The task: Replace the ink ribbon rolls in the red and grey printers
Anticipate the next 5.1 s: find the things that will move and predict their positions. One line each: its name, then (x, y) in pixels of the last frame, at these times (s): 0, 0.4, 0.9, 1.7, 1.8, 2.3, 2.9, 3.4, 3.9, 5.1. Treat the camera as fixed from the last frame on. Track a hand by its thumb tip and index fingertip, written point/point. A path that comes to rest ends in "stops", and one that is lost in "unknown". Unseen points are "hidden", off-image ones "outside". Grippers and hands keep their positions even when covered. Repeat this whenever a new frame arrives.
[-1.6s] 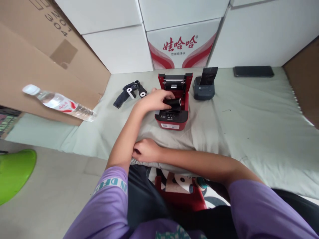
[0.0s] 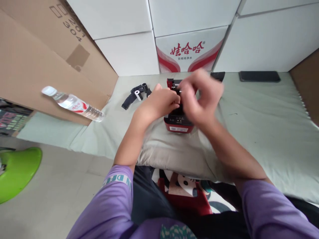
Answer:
red and black printer: (179, 116) (182, 112) (182, 112) (182, 111) (182, 112) (183, 112) (181, 111) (182, 111) (182, 112) (182, 95)
left hand: (176, 103)/(176, 110) (186, 101)/(185, 108) (187, 97)/(182, 103) (180, 93)/(182, 94) (179, 92)/(181, 93) (178, 89)/(177, 95) (173, 91)/(176, 92) (167, 101)/(174, 97) unknown
right hand: (184, 86)/(179, 96) (192, 81)/(189, 85) (187, 105)/(182, 93) (183, 104)/(180, 95) (183, 96)/(183, 92) (186, 96)/(187, 97) (196, 97)/(190, 97) (199, 97)/(196, 100) (200, 97)/(199, 108) (179, 108)/(193, 84)

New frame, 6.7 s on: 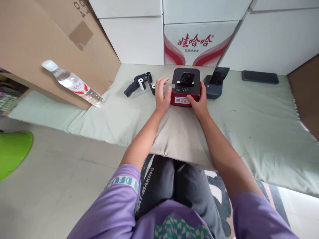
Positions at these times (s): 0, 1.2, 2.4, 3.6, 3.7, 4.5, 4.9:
red and black printer: (185, 87) (188, 69) stops
small grey printer: (213, 87) (213, 84) (184, 100) stops
left hand: (170, 88)/(170, 79) (183, 100)/(176, 87) (175, 93)/(179, 91) (174, 103)/(177, 95) (177, 103)/(178, 95) (177, 96)/(179, 94) (173, 93)/(180, 90)
right hand: (188, 97)/(199, 80) (204, 86)/(222, 75) (174, 110)/(192, 96) (178, 113)/(196, 90) (178, 113)/(195, 91) (177, 112)/(191, 91) (181, 110)/(190, 89)

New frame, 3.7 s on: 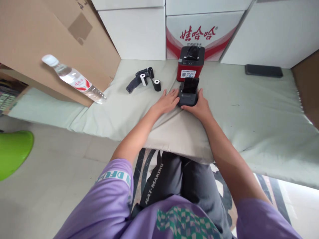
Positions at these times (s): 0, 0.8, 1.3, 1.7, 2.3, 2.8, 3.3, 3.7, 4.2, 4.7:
black ink ribbon roll: hidden hidden hidden hidden hidden (187, 90) (189, 89) (184, 85) (187, 87) (187, 78)
left hand: (180, 99)/(180, 91) (180, 91)/(182, 89) (177, 87)/(183, 85) (182, 91)/(181, 90) unknown
right hand: (181, 108)/(198, 85) (180, 107)/(194, 86) (184, 105)/(194, 84) (185, 102)/(190, 85) (184, 103)/(186, 91) (200, 91)/(188, 93) (199, 91)/(189, 95) (200, 90)/(194, 89) (196, 91)/(193, 90) (195, 91)/(197, 88)

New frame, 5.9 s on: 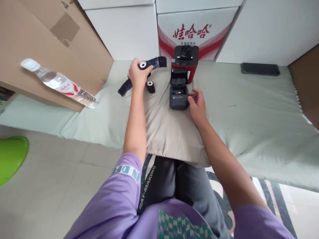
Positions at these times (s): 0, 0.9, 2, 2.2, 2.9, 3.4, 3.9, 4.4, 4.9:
black ink ribbon roll: hidden (150, 74) (155, 77) stops
black ink ribbon roll: (151, 87) (151, 87) (151, 89) (152, 84) (187, 87) (189, 87) (193, 87) (196, 84) (195, 84)
right hand: (187, 95)/(191, 91) (186, 97)/(190, 91) (184, 97)/(189, 92) (184, 97)/(188, 92) (188, 96)/(189, 88) (191, 94)/(191, 87) (196, 93)/(196, 86) (202, 91)/(197, 87) (199, 91)/(196, 88)

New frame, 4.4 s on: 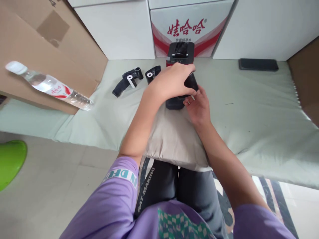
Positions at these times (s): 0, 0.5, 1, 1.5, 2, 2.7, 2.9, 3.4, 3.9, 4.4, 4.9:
black ink ribbon roll: (191, 82) (190, 83) (187, 78) (177, 73) (176, 80) (178, 84) (177, 85) stops
left hand: (193, 91)/(194, 80) (185, 89)/(192, 82) (186, 83)/(192, 80) (177, 79)/(178, 72) (173, 90)/(178, 82) (173, 91)/(177, 83) (175, 91)/(176, 86) (174, 92)/(176, 84) (176, 83)/(174, 82) (174, 61)/(172, 68) (178, 79)/(178, 70)
right hand: (198, 89)/(193, 85) (195, 90)/(193, 86) (198, 88)/(200, 80) (196, 89)/(202, 77) (199, 87)/(210, 74) (195, 90)/(202, 78) (194, 90)/(201, 79) (193, 90)/(199, 80) (194, 89)/(198, 81) (195, 89)/(197, 83) (193, 90)/(195, 84)

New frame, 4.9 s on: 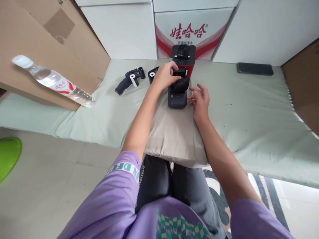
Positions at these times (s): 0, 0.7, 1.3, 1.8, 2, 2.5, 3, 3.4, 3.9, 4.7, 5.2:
small grey printer: (177, 97) (177, 97) (178, 96) (178, 97) (177, 97) (178, 97) (178, 97) (177, 97) (176, 97) (178, 96) (189, 89)
left hand: (180, 79)/(180, 70) (184, 91)/(183, 64) (180, 88)/(184, 64) (183, 78)/(185, 76) (182, 82)/(183, 83) (171, 89)/(172, 81) (172, 94)/(175, 84) (172, 93)/(174, 85) (173, 89)/(173, 84) (169, 88)/(171, 83) (171, 86)/(173, 86)
right hand: (194, 89)/(196, 85) (192, 90)/(194, 85) (190, 91)/(192, 86) (190, 91)/(191, 86) (190, 91)/(191, 86) (190, 90)/(191, 86) (189, 90)/(190, 86) (185, 92)/(189, 86) (185, 92)/(186, 84) (171, 102)/(190, 84) (182, 101)/(206, 81)

